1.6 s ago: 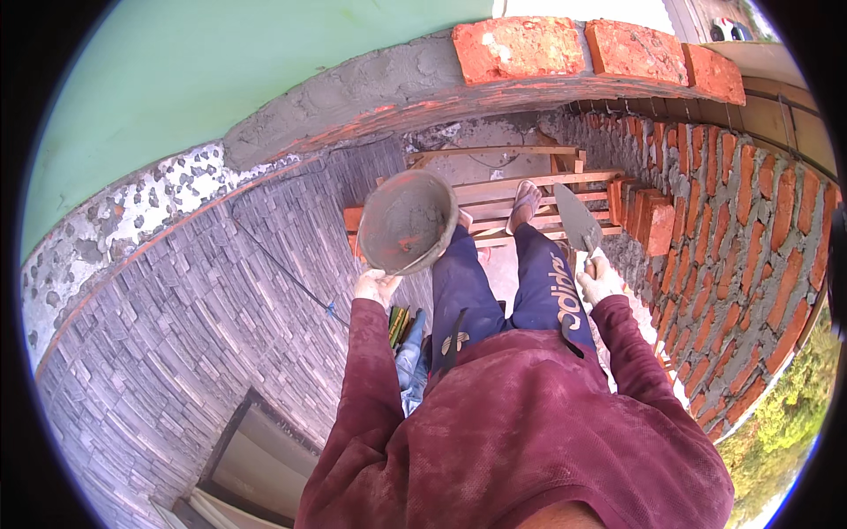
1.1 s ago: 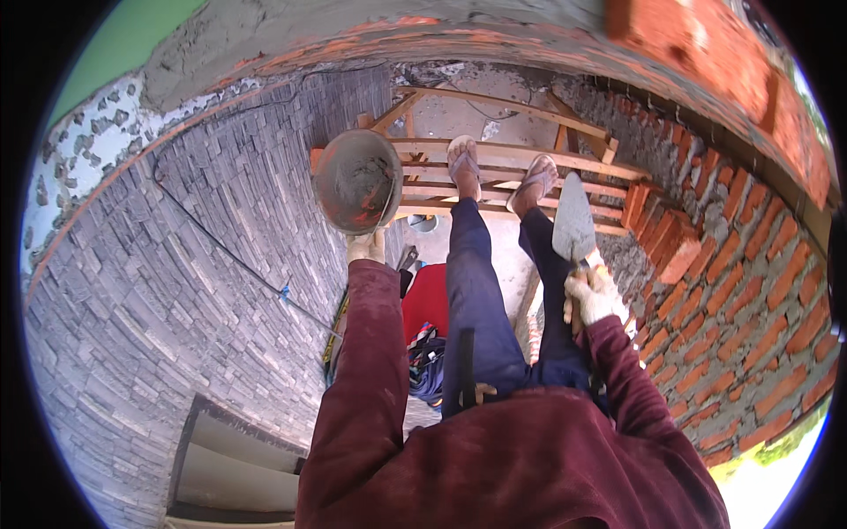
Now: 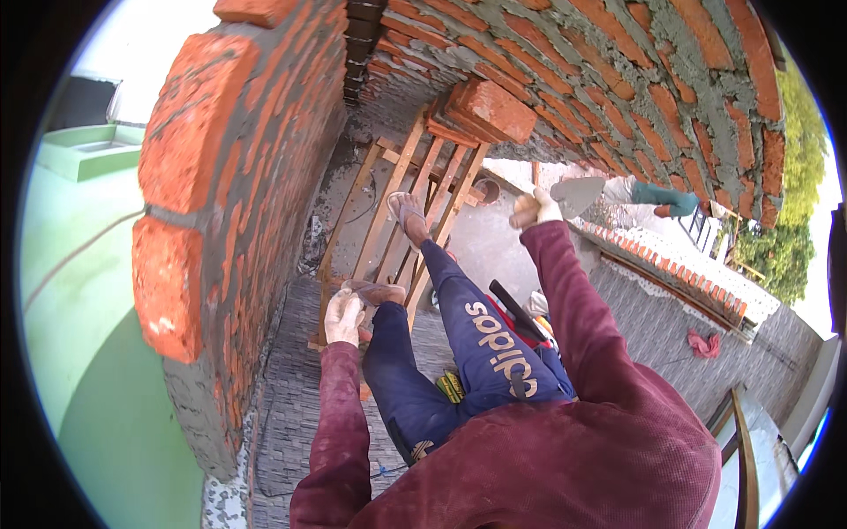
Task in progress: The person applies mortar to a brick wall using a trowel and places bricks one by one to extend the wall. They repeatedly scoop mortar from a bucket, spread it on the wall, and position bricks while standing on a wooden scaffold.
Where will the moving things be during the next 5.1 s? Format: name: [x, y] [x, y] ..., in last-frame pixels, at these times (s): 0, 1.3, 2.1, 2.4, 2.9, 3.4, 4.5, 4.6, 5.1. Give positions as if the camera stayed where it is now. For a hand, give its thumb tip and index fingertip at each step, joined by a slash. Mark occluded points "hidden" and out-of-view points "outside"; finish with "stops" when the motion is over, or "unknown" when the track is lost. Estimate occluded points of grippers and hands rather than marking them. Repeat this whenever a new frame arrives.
steel trowel with wooden handle: [569, 198] [508, 178] [419, 204] [309, 331] [432, 214] [538, 249] [123, 375] [131, 356] [115, 342]
red brick: [500, 111] [499, 114] [391, 362] [322, 463] [189, 418] [187, 387] stops
left hand: [354, 301]/[348, 292] [494, 117]/[482, 124] [403, 335]/[355, 305] [382, 426]/[285, 400] [219, 413]/[157, 385] [212, 384]/[157, 348] [216, 377]/[188, 365] [218, 378]/[189, 363] [231, 367]/[192, 354]
right hand: [535, 186]/[528, 189] [515, 151]/[515, 148] [435, 327]/[436, 293] [369, 424]/[361, 392] [466, 297]/[459, 265] [554, 308]/[552, 282] [158, 399]/[154, 385] [164, 380]/[159, 365] [145, 358]/[136, 344]

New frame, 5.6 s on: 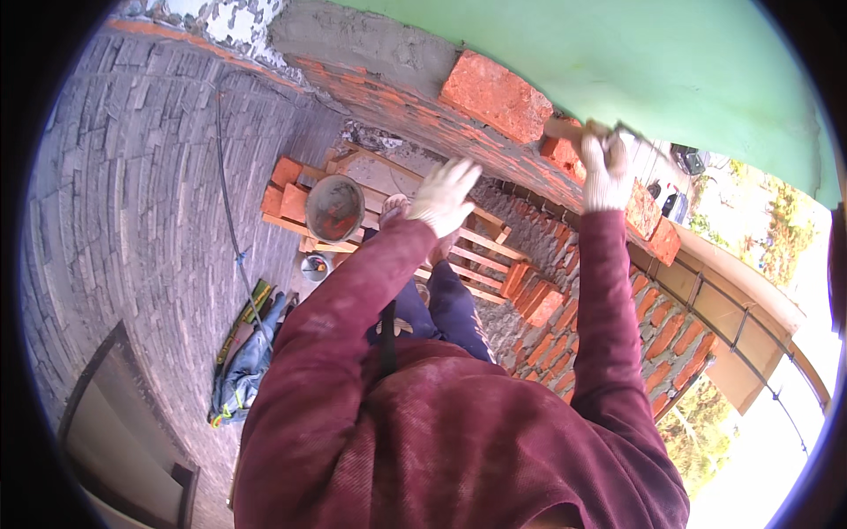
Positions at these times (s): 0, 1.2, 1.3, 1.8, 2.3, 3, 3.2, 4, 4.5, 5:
steel trowel with wooden handle: [622, 132] [506, 272] [503, 282] [493, 331] [520, 337] [515, 340] [520, 338] [583, 267] [546, 314] [514, 369]
red brick: [544, 305] [544, 305] [544, 305] [544, 305] [549, 306] [554, 309] [555, 306] [532, 318] [386, 73] [391, 46]
left hand: [468, 204]/[470, 168] [385, 253]/[382, 255] [401, 253]/[393, 249] [432, 232]/[428, 222] [459, 259]/[453, 256] [543, 304]/[544, 287] [541, 293]/[544, 276] [477, 312]/[540, 272] [348, 98]/[402, 45] [363, 68]/[413, 22]
right hand: [586, 142]/[592, 129] [507, 296]/[507, 300] [504, 296]/[498, 301] [482, 313]/[477, 314] [526, 317]/[525, 313] [513, 320]/[511, 318] [511, 324]/[509, 323] [533, 322]/[536, 283] [518, 340]/[519, 338] [493, 382]/[498, 380]

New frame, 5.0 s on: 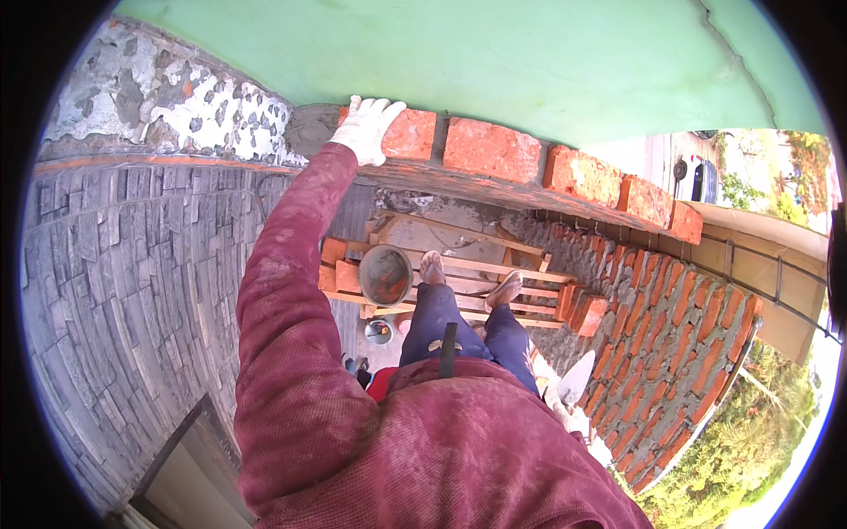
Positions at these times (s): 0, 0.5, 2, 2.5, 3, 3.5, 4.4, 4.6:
steel trowel with wooden handle: [573, 384] [587, 287] [429, 64] [432, 54] [388, 49] [465, 281] [465, 286] [455, 288]
broken red brick piece: [348, 276] [348, 276] [348, 276] [348, 276] [348, 276] [348, 276] [334, 288] [330, 293]
left hand: [374, 154]/[401, 104] [375, 150]/[407, 103] [411, 156]/[416, 138] [386, 168]/[370, 140] [388, 167]/[371, 145] [359, 297]/[350, 295] [326, 277]/[323, 303] [325, 297]/[324, 294]
right hand: [555, 399]/[561, 397] [585, 338]/[578, 336] [391, 103]/[389, 86] [394, 100]/[398, 82] [385, 86]/[384, 68] [479, 299]/[485, 301] [476, 305]/[479, 307] [470, 309]/[474, 308]

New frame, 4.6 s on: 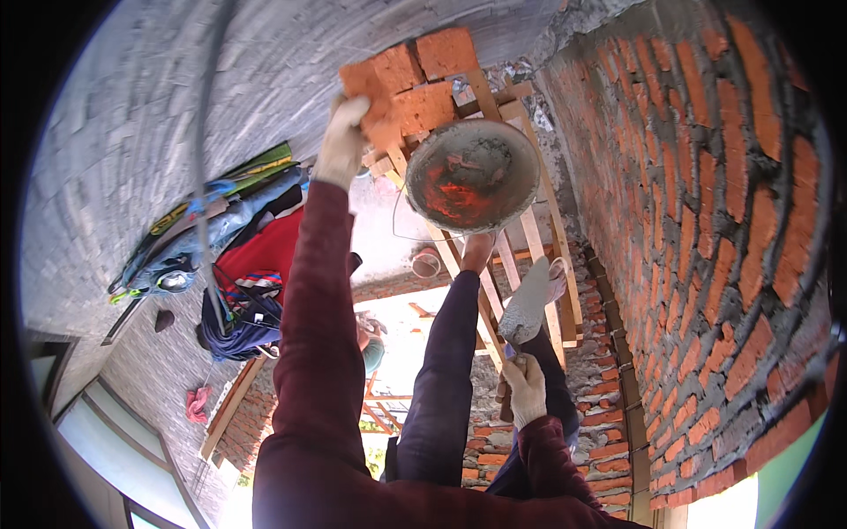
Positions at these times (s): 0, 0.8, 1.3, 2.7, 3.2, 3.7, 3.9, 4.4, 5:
steel trowel with wooden handle: [523, 315] [710, 500] hidden hidden hidden hidden hidden hidden hidden
broken red brick piece: [372, 103] outside outside outside outside hidden hidden hidden hidden
left hand: [357, 102]/[361, 92] outside/[571, 518] outside [640, 514]/[622, 499] outside/[638, 524] outside/[760, 399] unknown
right hand: [508, 365]/[509, 364] outside/[612, 524] outside outside outside unknown

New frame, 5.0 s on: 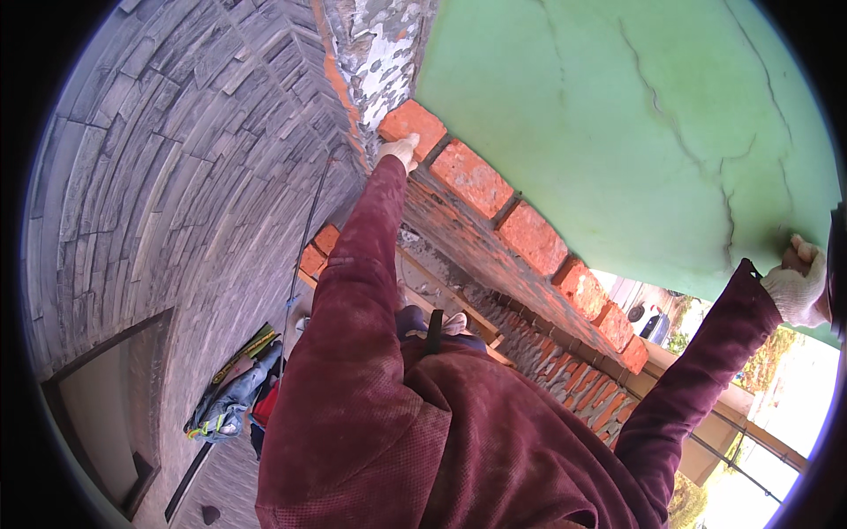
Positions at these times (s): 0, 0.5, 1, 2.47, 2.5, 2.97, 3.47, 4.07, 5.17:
mortar bucket: [420, 368] [420, 368] [420, 368] [420, 368] [420, 368] [420, 368] [420, 368] [368, 286] [535, 348]
steel trowel with wooden handle: [798, 259] [803, 285] [570, 118] [496, 88] [493, 90] [488, 89] [546, 160] [512, 361] [431, 305]
left hand: [415, 133]/[405, 143] [409, 133]/[408, 146] [397, 135]/[397, 145] [407, 137]/[400, 156] [406, 137]/[400, 157] [409, 140]/[403, 152] [365, 174]/[365, 178] [359, 313]/[364, 318] [424, 255]/[411, 265]
right hand: [813, 252]/[807, 250] [828, 294]/[823, 277] [465, 124]/[478, 111] [414, 109]/[424, 104] [414, 109]/[424, 104] [415, 110]/[424, 102] [454, 158]/[455, 144] [518, 382]/[522, 383] [451, 331]/[449, 328]

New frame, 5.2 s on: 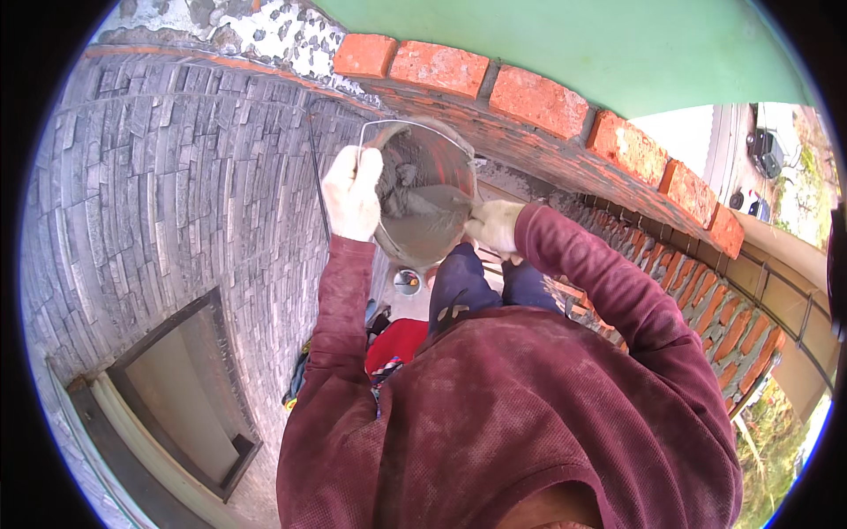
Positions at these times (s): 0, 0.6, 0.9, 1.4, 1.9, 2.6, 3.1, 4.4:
mortar bucket: [418, 192] [393, 202] [410, 210] [475, 210] [432, 189] [354, 217] [372, 209] [491, 160]
steel trowel with wooden handle: [439, 208] [413, 204] [416, 227] [457, 225] [519, 209] [605, 177] [573, 143] [495, 153]
left hand: [370, 152]/[370, 168] [322, 151]/[324, 165] [341, 163]/[340, 174] [393, 163]/[397, 164] [349, 189]/[362, 188] [286, 225]/[294, 221] [305, 199]/[313, 199] [416, 84]/[412, 94]
right hand: [467, 230]/[473, 229] [449, 237]/[460, 220] [449, 254]/[458, 250] [492, 238]/[479, 261] [568, 239]/[534, 252] [599, 203]/[576, 200] [569, 165]/[549, 173] [549, 221]/[546, 180]

